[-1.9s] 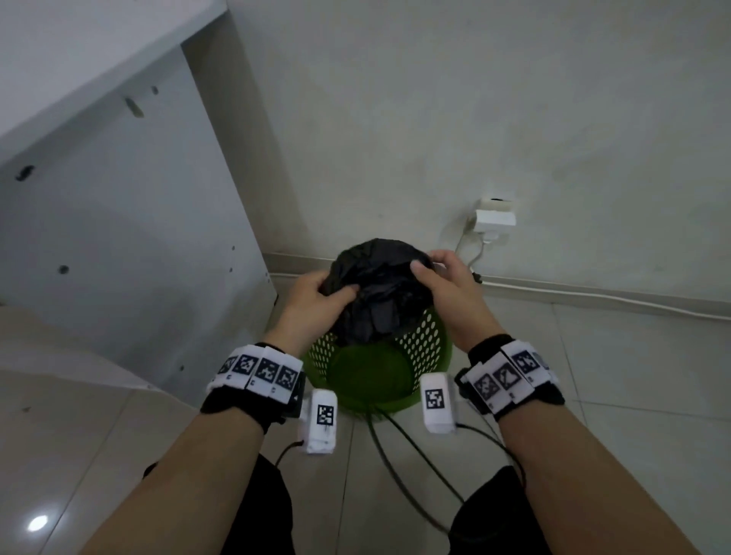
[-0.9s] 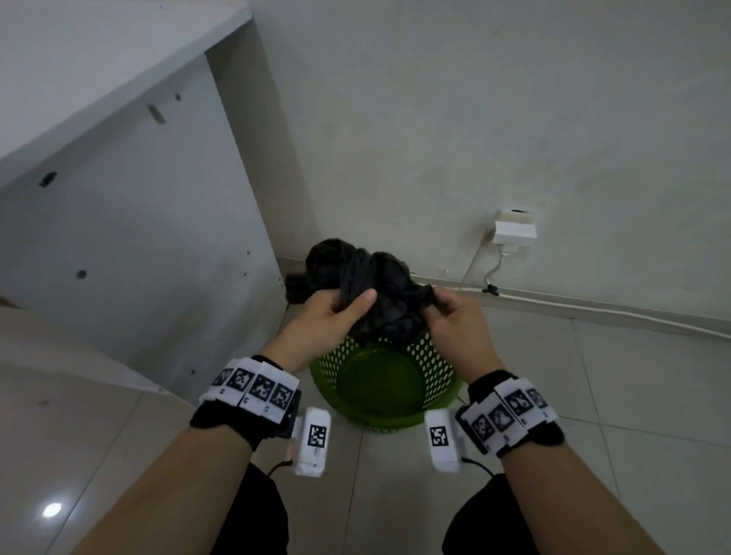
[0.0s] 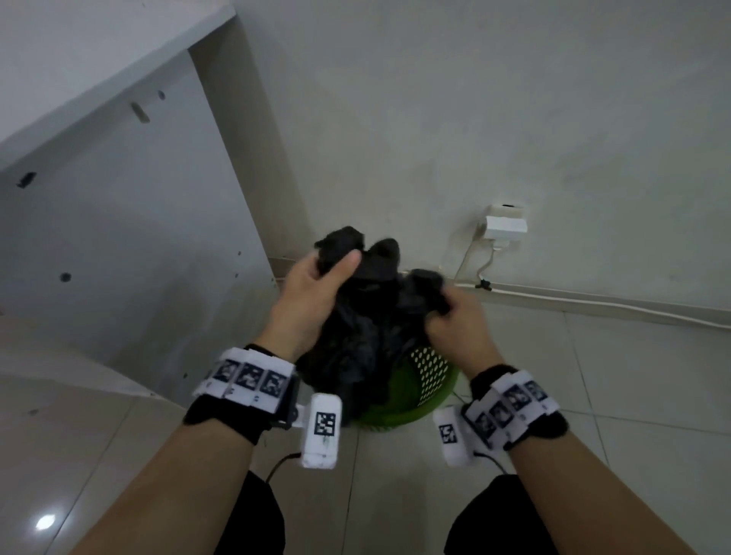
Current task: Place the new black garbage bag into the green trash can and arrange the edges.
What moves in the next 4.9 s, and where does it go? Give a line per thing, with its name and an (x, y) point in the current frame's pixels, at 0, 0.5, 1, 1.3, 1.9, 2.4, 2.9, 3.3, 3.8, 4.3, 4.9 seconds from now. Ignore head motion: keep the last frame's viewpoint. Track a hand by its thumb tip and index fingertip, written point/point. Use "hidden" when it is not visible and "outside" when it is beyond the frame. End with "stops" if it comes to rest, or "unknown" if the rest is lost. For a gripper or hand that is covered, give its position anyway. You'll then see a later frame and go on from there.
black garbage bag: (365, 318) (381, 295) (422, 244) (408, 232) (327, 214) (359, 318) (363, 322) (366, 329) (376, 357) (382, 369) (372, 395)
left hand: (351, 250)/(359, 253) (288, 236)/(288, 216) (329, 255)/(286, 196) (354, 286)/(355, 270) (234, 214)/(252, 213) (302, 274)/(324, 283) (288, 282)/(292, 299) (364, 365)/(352, 325) (340, 404)/(332, 425) (309, 360)/(304, 337) (327, 363)/(322, 362)
right hand: (424, 311)/(412, 288) (500, 280)/(569, 255) (463, 221)/(458, 207) (459, 208)/(443, 198) (407, 330)/(426, 304) (421, 302)/(412, 306) (415, 328)/(390, 329) (423, 406)/(406, 403) (439, 407)/(467, 420) (481, 331)/(477, 321) (458, 349)/(440, 342)

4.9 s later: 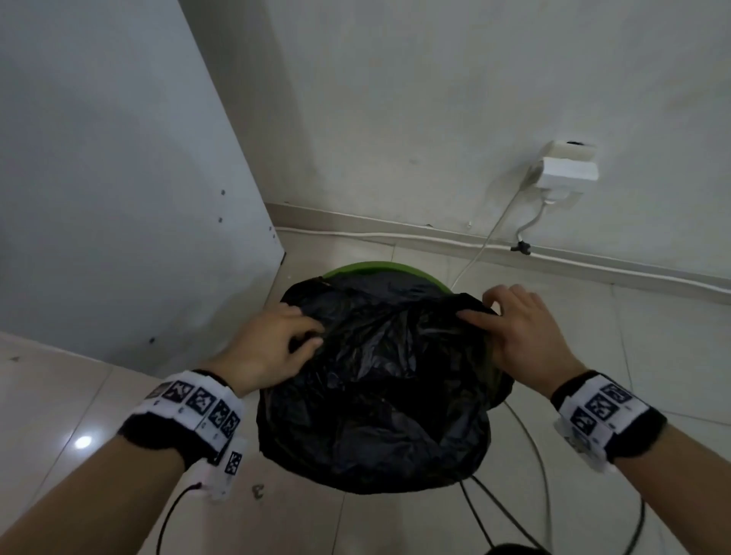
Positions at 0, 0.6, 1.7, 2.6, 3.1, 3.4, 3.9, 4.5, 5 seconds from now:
black garbage bag: (379, 380) (386, 381) (364, 362) (399, 428) (389, 386) (365, 314) (367, 286) (368, 268) (372, 262)
left hand: (323, 338)/(319, 334) (345, 298)/(348, 265) (278, 327)/(278, 324) (322, 344)/(331, 333) (312, 313)/(316, 304) (293, 276)/(293, 263) (290, 276)/(302, 276) (356, 339)/(350, 330) (363, 339)/(372, 330)
right hand: (493, 330)/(469, 318) (476, 320)/(452, 299) (485, 340)/(483, 347) (361, 363)/(390, 347) (355, 375)/(354, 374) (423, 269)/(416, 256) (426, 339)/(430, 317) (385, 334)/(386, 317) (372, 335)/(377, 324)

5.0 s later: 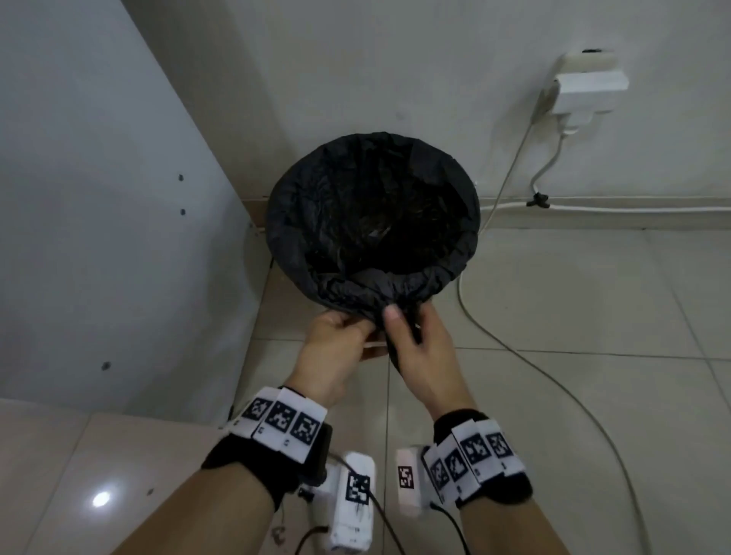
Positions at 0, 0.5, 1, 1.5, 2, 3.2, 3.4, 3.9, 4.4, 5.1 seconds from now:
black garbage bag: (372, 227) (379, 225) (379, 221) (382, 225) stops
green perforated trash can: hidden (393, 331) (381, 312) (380, 314) (383, 318) (394, 317) (390, 314) stops
left hand: (377, 324)/(386, 312) (372, 283)/(380, 292) (382, 292)/(390, 305) (402, 312)/(407, 313) (411, 318)/(430, 323) (429, 316)/(429, 317) (422, 313)/(421, 314) (418, 318)/(420, 318) (415, 322)/(415, 319) (423, 308)/(424, 317)
right hand: (388, 314)/(391, 303) (416, 319)/(421, 320) (415, 316)/(426, 322) (421, 317)/(433, 322) (432, 319)/(433, 325) (446, 326)/(450, 323) (454, 316)/(449, 309) (432, 323)/(428, 327) (421, 325)/(421, 325) (426, 321)/(420, 325)

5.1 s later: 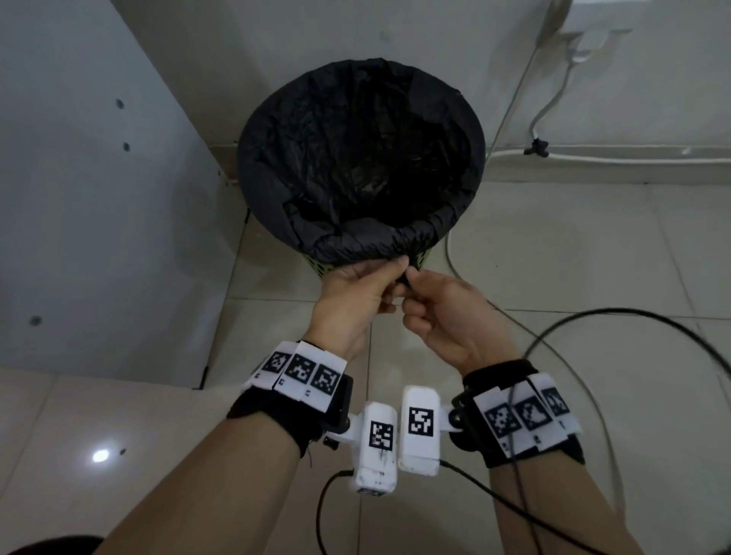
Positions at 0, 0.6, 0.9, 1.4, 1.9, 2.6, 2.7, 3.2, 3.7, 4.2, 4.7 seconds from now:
black garbage bag: (362, 160) (363, 164) (363, 162) (360, 159) (358, 163) (350, 153) (351, 154) (366, 151) (378, 155) (369, 160) (355, 159)
green perforated trash can: (365, 263) (371, 271) (371, 264) (372, 268) (361, 265) (373, 267) (374, 268) (377, 269) (375, 275) (366, 278) (362, 274)
left hand: (403, 258)/(405, 269) (406, 263)/(405, 261) (403, 267)/(399, 268) (400, 265)/(398, 261) (385, 268)/(393, 267) (352, 231)/(374, 241) (336, 215)/(363, 236) (360, 228)/(365, 230) (336, 226)/(340, 221) (319, 230)/(329, 224) (299, 227)/(303, 226)
right hand: (406, 273)/(399, 276) (410, 278)/(404, 273) (407, 267)/(410, 279) (405, 239)/(401, 253) (403, 264)/(395, 266) (405, 225)/(403, 223) (402, 228)/(398, 224) (398, 225)/(394, 210) (416, 209)/(412, 216) (395, 217)/(392, 219) (442, 233)/(428, 229)

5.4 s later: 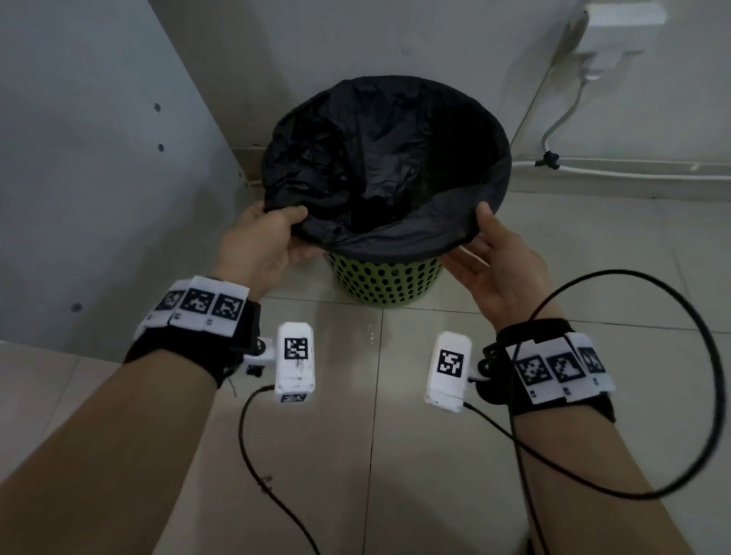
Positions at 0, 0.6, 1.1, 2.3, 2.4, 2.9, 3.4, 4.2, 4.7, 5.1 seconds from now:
black garbage bag: (387, 168) (384, 170) (387, 169) (387, 170) (386, 169) (384, 166) (373, 174) (369, 170) (370, 166) (375, 164)
green perforated trash can: (385, 278) (379, 280) (386, 279) (381, 281) (380, 280) (376, 279) (369, 287) (372, 286) (370, 281) (373, 279)
left hand: (304, 208)/(302, 201) (293, 198)/(298, 191) (299, 209)/(300, 204) (306, 219)/(306, 207) (303, 212)/(305, 202) (310, 212)/(305, 196) (289, 212)/(287, 205) (296, 208)/(284, 192) (290, 205)/(286, 199) (282, 198)/(286, 195)
right hand: (472, 208)/(461, 218) (440, 228)/(425, 234) (485, 205)/(466, 220) (464, 229)/(452, 234) (460, 231)/(452, 234) (453, 229)/(444, 230) (443, 228)/(428, 241) (449, 213)/(439, 218) (435, 223)/(428, 221) (450, 212)/(442, 213)

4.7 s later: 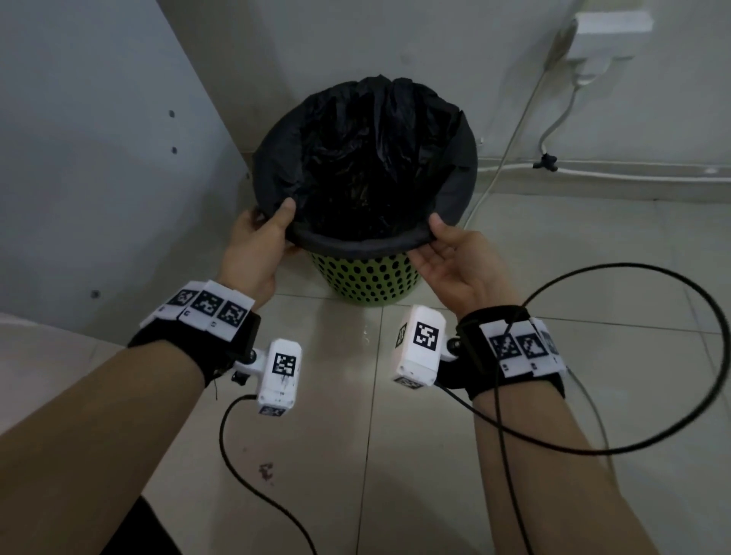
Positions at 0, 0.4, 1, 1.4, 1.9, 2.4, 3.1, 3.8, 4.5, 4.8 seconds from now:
black garbage bag: (365, 167) (370, 165) (375, 163) (376, 163) (373, 166) (373, 173) (376, 177) (375, 186) (373, 187) (388, 202)
green perforated trash can: (365, 276) (369, 274) (372, 272) (371, 272) (369, 274) (369, 278) (373, 284) (371, 292) (373, 294) (390, 235)
left hand: (291, 204)/(288, 198) (284, 197)/(288, 195) (307, 213)/(302, 206) (314, 214)/(311, 212) (290, 213)/(292, 212) (277, 204)/(288, 202) (279, 215)/(284, 200) (278, 214)/(283, 194) (292, 216)/(285, 201) (291, 224)/(294, 192)
right hand: (426, 221)/(421, 219) (440, 211)/(433, 211) (445, 204)/(432, 206) (425, 219)/(421, 216) (439, 213)/(428, 211) (444, 216)/(434, 214) (453, 209)/(445, 211) (451, 219)/(438, 223) (455, 215)/(440, 226) (519, 148)/(540, 167)

